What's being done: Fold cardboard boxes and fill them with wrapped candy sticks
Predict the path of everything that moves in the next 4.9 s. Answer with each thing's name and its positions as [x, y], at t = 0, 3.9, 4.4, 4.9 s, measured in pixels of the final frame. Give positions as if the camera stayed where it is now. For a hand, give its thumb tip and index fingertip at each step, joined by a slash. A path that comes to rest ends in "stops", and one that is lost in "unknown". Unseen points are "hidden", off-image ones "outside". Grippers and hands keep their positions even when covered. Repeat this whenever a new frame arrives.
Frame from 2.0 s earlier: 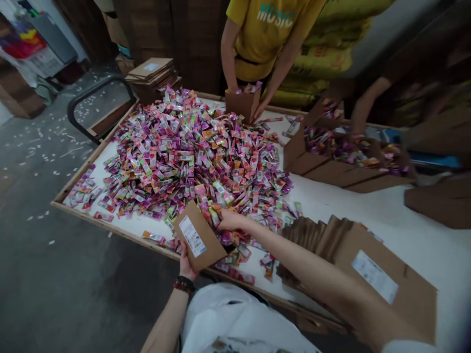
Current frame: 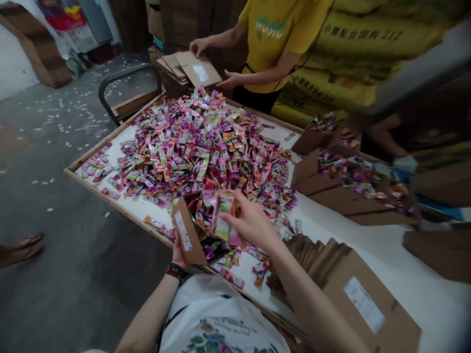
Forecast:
brown cardboard box with white label: [194, 231] [425, 246] stops
brown cardboard box with white label: [368, 309] [347, 302] [238, 261] [227, 253]
left hand: [181, 233]/[192, 230] [283, 265]/[277, 245] [214, 242]/[206, 235] [209, 233]/[203, 230]
right hand: [221, 212]/[224, 191] [377, 310]/[391, 311] [279, 268]/[277, 266] [259, 266]/[258, 247]

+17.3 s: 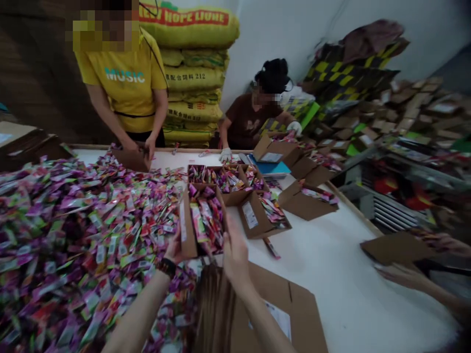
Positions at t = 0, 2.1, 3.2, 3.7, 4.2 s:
brown cardboard box with white label: [202, 222] [253, 218] stops
brown cardboard box with white label: [281, 314] outside outside outside outside
left hand: [188, 225]/[198, 230] outside outside outside outside
right hand: [224, 238]/[225, 217] outside outside/[120, 327] unknown

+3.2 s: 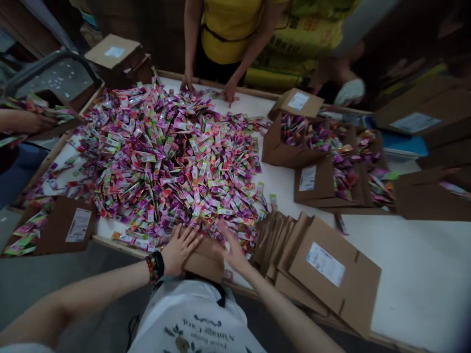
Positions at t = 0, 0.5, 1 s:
brown cardboard box with white label: [203, 260] [203, 247] [164, 222]
left hand: [188, 273]/[203, 235] [199, 262]/[206, 234] [147, 229]/[153, 225]

